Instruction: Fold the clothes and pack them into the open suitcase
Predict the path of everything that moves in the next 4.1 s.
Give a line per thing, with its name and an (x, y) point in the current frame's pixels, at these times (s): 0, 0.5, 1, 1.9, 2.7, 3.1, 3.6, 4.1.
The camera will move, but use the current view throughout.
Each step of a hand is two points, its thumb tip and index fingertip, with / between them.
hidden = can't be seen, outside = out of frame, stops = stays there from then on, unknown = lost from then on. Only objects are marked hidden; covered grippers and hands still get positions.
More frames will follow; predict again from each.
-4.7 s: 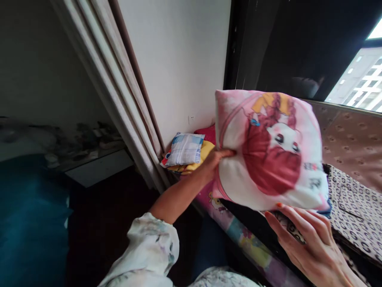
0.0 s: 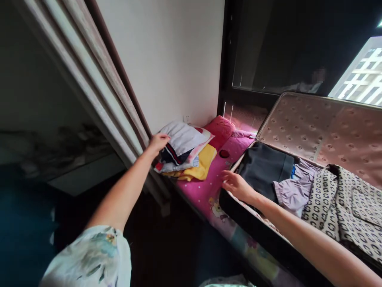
black folded garment: (266, 169) (266, 169) (268, 179) (273, 180) (243, 157) (212, 133) (216, 163) (219, 180)
left hand: (175, 135)/(170, 137) (261, 172)/(249, 161) (259, 167)/(252, 159) (267, 176)/(263, 162) unknown
right hand: (219, 184)/(218, 174) (332, 234)/(325, 224) (329, 238)/(317, 226) (324, 239)/(315, 228) (325, 239)/(315, 228) (325, 240)/(316, 230) (324, 241)/(316, 230) (347, 250)/(332, 237)

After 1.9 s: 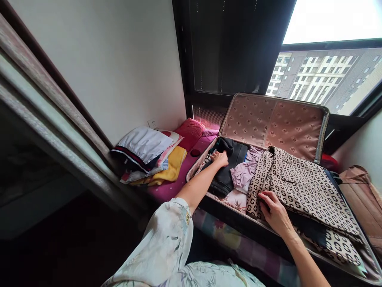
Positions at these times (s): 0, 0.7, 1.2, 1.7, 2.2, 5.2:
black folded garment: (227, 166) (190, 149) (153, 132) (170, 159) (180, 175) (180, 175)
beige garment with black pattern: (301, 194) (301, 194) (301, 194) (301, 194) (301, 194) (106, 184)
right hand: (262, 202)/(257, 196) (262, 202)/(257, 196) (262, 203)/(257, 197) (262, 204)/(258, 197) (268, 204)/(261, 197) (118, 157)/(106, 145)

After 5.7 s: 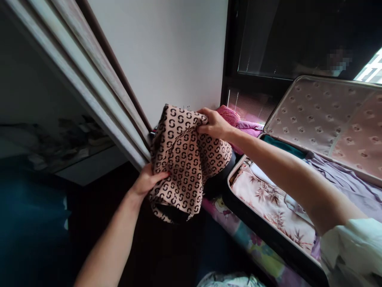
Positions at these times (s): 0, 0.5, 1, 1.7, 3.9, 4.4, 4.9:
beige garment with black pattern: (185, 159) (199, 152) (177, 106) (184, 123) stops
lilac garment: (346, 183) (346, 183) (346, 183) (346, 183) hidden (268, 141) (243, 132)
left hand: (171, 172)/(169, 166) (187, 165)/(187, 158) (160, 102)/(150, 96) (198, 175)/(200, 172) unknown
right hand: (200, 130)/(194, 118) (210, 127)/(207, 119) (196, 86)/(200, 72) (361, 237)/(360, 223) unknown

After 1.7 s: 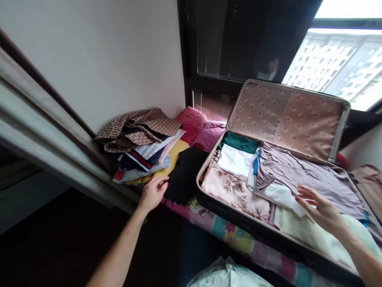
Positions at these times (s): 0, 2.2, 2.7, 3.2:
lilac garment: (304, 177) (300, 168) (221, 138) (206, 132)
right hand: (297, 199)/(297, 189) outside/(363, 159) (344, 214)/(334, 212) (336, 232)/(325, 229)

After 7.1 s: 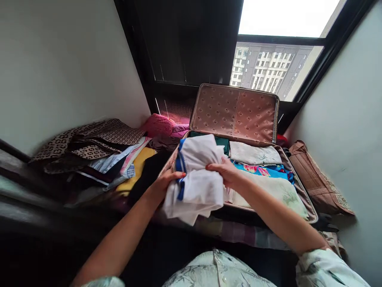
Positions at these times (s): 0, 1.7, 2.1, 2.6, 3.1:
white shirt with blue trim: (196, 177) (146, 181) (143, 177) stops
left hand: (186, 174)/(192, 168) (133, 184)/(132, 178) (167, 171)/(169, 165) (181, 190)/(187, 179) (174, 192)/(184, 182)
right hand: (206, 169)/(208, 158) (202, 220)/(200, 215) (218, 180)/(217, 177) (220, 197)/(210, 189) (216, 192)/(209, 187)

